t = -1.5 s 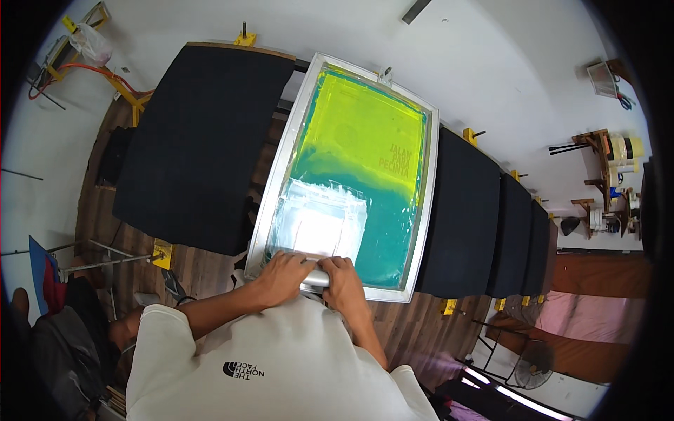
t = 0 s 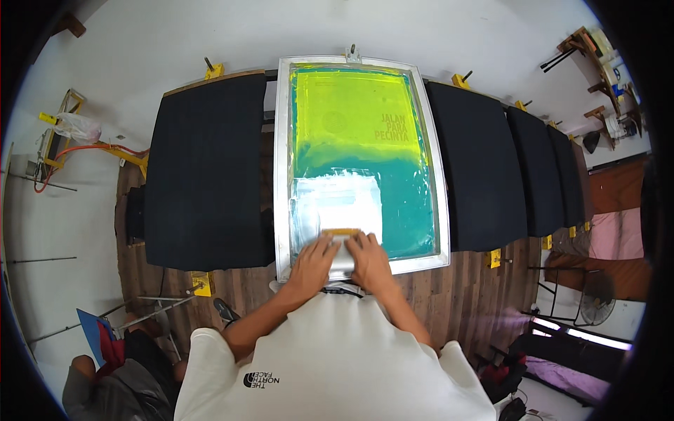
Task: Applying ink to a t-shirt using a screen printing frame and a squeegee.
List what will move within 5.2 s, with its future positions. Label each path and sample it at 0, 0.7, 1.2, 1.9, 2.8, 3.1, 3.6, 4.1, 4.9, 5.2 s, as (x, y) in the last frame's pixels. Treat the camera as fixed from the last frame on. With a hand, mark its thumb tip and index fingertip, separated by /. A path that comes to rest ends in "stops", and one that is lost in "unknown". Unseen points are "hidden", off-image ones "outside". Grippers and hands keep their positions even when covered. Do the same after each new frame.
aluminum-handled squeegee: (341, 250) (338, 237) (337, 222) (339, 226) (340, 254) (334, 202) (334, 226) (337, 256) (338, 259) (336, 262)
left hand: (321, 260)/(335, 244) (320, 247)/(333, 230) (318, 234)/(333, 215) (322, 234)/(334, 219) (320, 264)/(334, 245) (319, 208)/(330, 198) (314, 230)/(330, 214) (317, 265)/(332, 247) (324, 268)/(335, 246) (323, 266)/(335, 248)
right hand: (357, 266)/(348, 244) (355, 245)/(346, 228) (353, 234)/(345, 216) (356, 236)/(346, 217) (357, 263)/(348, 246) (350, 209)/(343, 199) (349, 229)/(344, 217) (353, 267)/(347, 246) (350, 263)/(344, 249) (348, 264)/(343, 251)

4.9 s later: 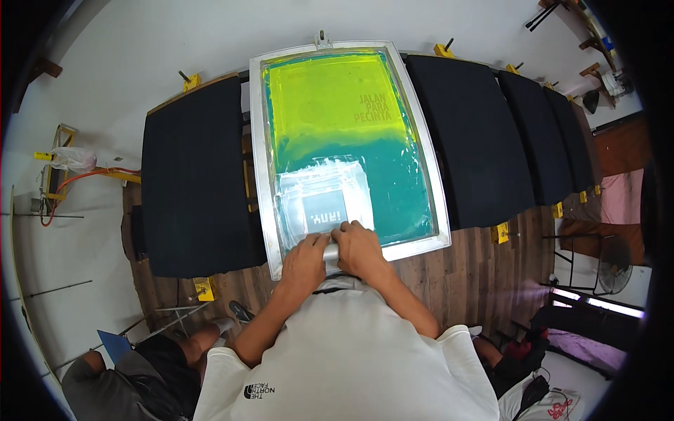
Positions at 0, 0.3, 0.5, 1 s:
right hand: (344, 254)/(337, 240) (342, 255)/(336, 242) (347, 257)/(338, 241) (384, 276)/(393, 257)

